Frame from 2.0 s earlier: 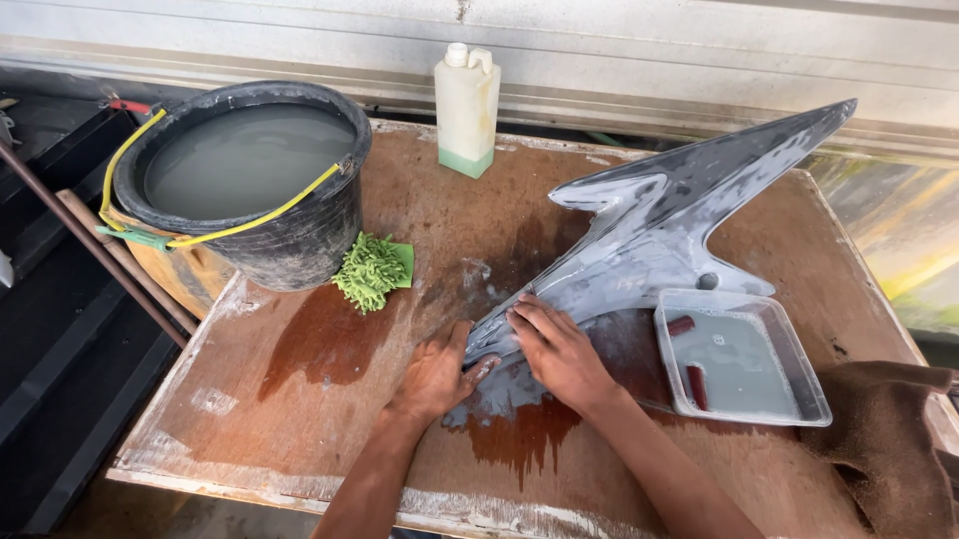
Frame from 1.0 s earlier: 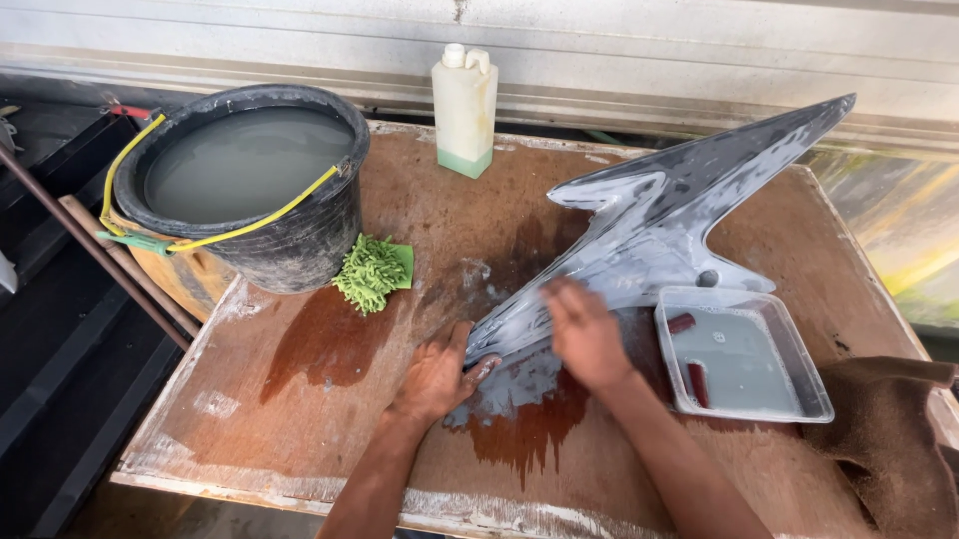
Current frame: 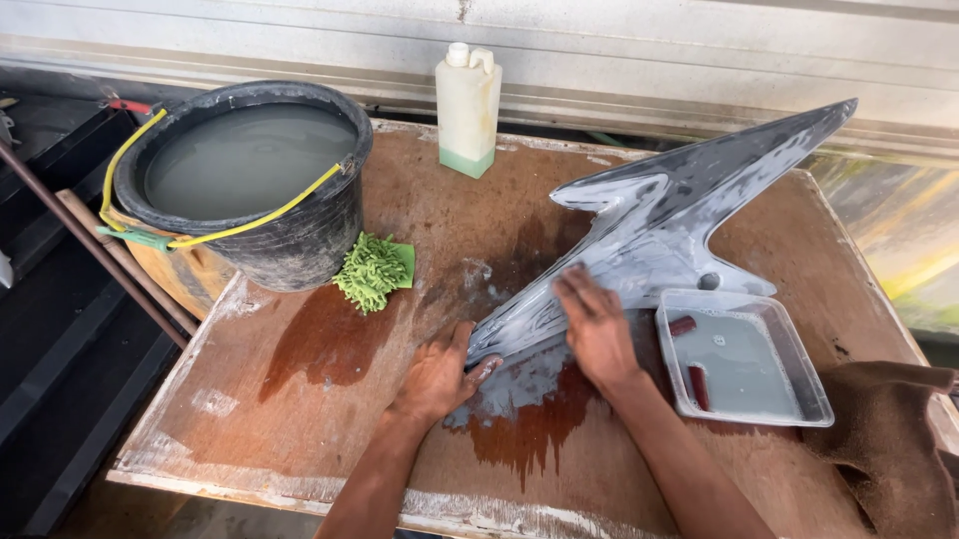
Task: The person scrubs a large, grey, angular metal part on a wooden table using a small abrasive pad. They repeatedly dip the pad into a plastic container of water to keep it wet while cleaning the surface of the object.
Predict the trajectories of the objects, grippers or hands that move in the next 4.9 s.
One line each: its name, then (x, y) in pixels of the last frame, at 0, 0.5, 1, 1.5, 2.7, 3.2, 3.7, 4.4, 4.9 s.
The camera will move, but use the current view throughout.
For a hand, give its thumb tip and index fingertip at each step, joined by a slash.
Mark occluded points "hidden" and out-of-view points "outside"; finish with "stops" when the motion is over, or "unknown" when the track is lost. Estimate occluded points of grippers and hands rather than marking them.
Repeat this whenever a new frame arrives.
small abrasive pad: (574, 269) (551, 287) (527, 306) hidden hidden (514, 309) hidden hidden hidden
right hand: (571, 304)/(551, 286) (537, 313)/(525, 302) (534, 328)/(514, 315) (536, 326)/(520, 312) (540, 327)/(518, 311) (527, 334)/(504, 321) (551, 326)/(527, 311) (524, 344)/(502, 330) (533, 338)/(508, 323)

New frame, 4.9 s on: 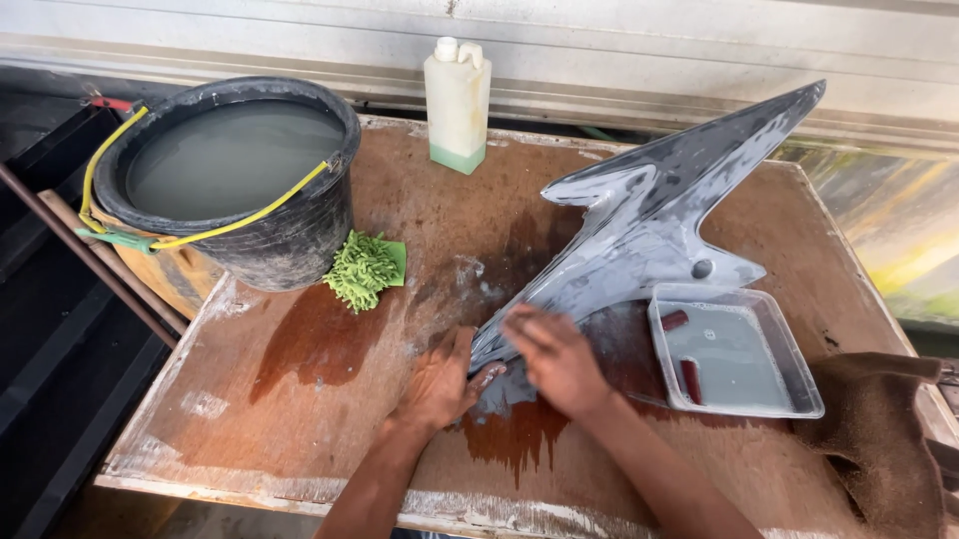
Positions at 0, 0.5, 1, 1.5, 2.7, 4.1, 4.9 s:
right hand: (529, 338)/(504, 323) (552, 316)/(535, 299) (564, 302)/(545, 288) (561, 306)/(542, 290) (574, 300)/(552, 285) stops

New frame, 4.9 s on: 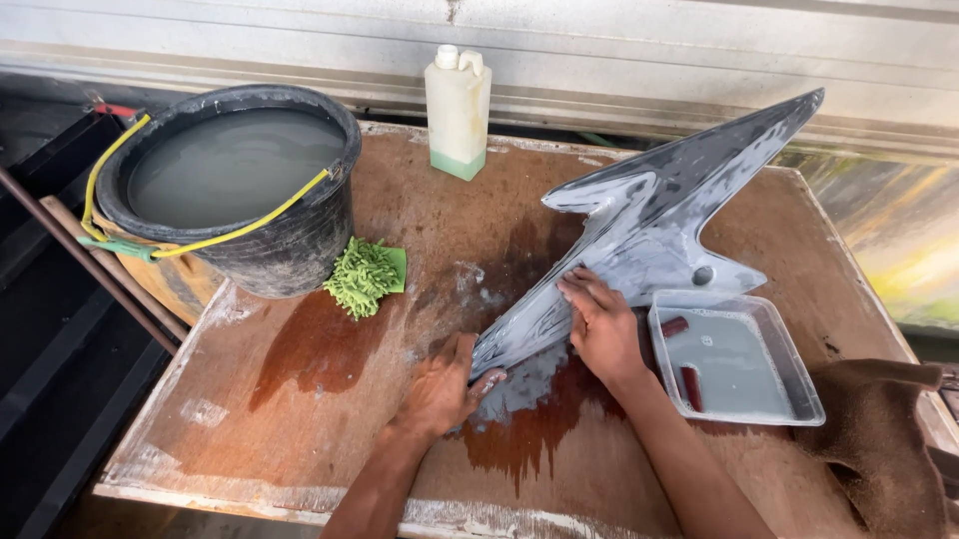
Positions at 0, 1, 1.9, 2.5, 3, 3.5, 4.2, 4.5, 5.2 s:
small abrasive pad: (574, 273) hidden hidden (558, 285) (564, 280) (567, 296) (501, 337) (515, 323) (545, 293)
right hand: (575, 306)/(552, 292) (551, 328)/(526, 316) (539, 345)/(515, 330) (550, 312)/(537, 301) (558, 311)/(548, 303) (558, 322)/(547, 313) (511, 357)/(498, 353) (537, 338)/(517, 327) (546, 322)/(523, 307)

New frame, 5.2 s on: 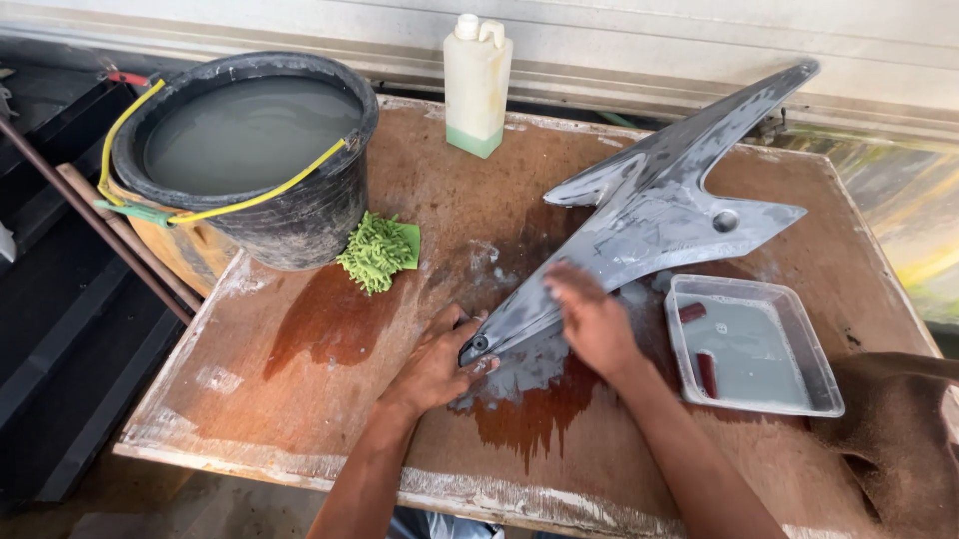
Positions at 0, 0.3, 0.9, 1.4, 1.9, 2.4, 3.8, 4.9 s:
small abrasive pad: (557, 271) (556, 268) (552, 263) (562, 268) hidden hidden (527, 312) (589, 289)
left hand: (491, 364)/(485, 320) (491, 362)/(484, 321) (499, 356)/(483, 318) (499, 356)/(486, 316) (498, 357)/(484, 314) (504, 361)/(487, 311) (513, 346)/(498, 297) (514, 334)/(501, 287)
right hand: (557, 301)/(535, 285) (518, 333)/(490, 319) (549, 290)/(535, 275) (569, 299)/(543, 280) (579, 302)/(564, 290) (555, 320)/(538, 309) (541, 333)/(520, 327) (587, 306)/(576, 302)

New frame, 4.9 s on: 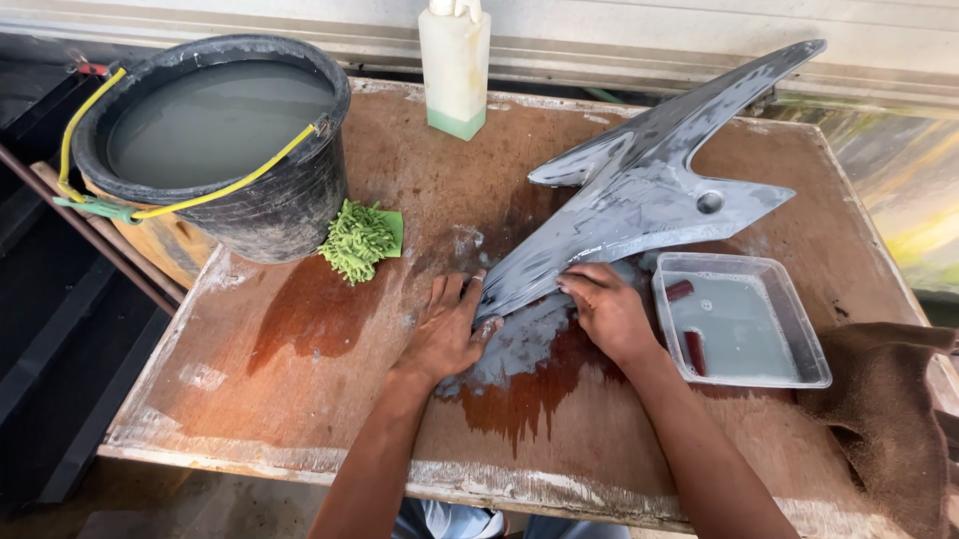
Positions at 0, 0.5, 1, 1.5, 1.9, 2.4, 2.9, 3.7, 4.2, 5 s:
large grey angular panel: (640, 186) (640, 185) (638, 186) (637, 186) (631, 185) (631, 185) (633, 193) (621, 197) stops
small abrasive pad: (569, 274) (579, 269) (575, 273) hidden hidden hidden hidden (696, 288) (729, 290) (633, 249)
left hand: (496, 321)/(482, 275) (500, 320)/(478, 278) (503, 318)/(478, 281) (502, 319)/(482, 276) (505, 320)/(481, 275) (514, 315)/(480, 273) (516, 317)/(477, 278) (504, 322)/(464, 281) stops
right hand: (569, 291)/(557, 288) (574, 284)/(567, 283) (571, 287)/(564, 285) (547, 294)/(531, 292) (540, 300)/(522, 289) (529, 292)/(508, 274) (597, 302)/(573, 281) (691, 316)/(692, 304) (740, 307)/(724, 293) (656, 270)/(622, 248)

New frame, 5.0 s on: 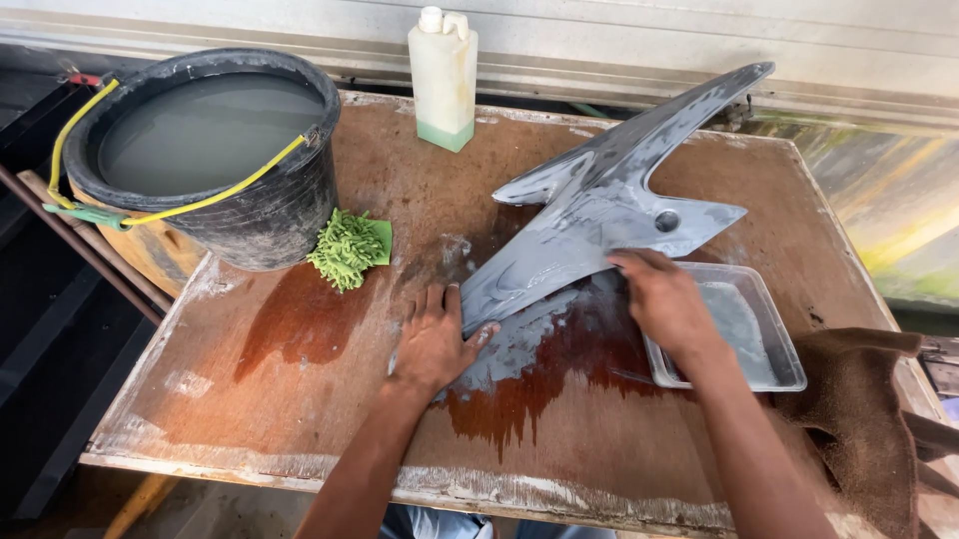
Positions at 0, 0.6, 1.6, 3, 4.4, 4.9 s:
small abrasive pad: (616, 259) hidden (536, 241) (496, 305) hidden (568, 256)
right hand: (638, 280)/(605, 259) (533, 281)/(503, 259) (542, 269)/(517, 247) (506, 321)/(490, 308) (545, 293)/(533, 274) (565, 283)/(546, 265)

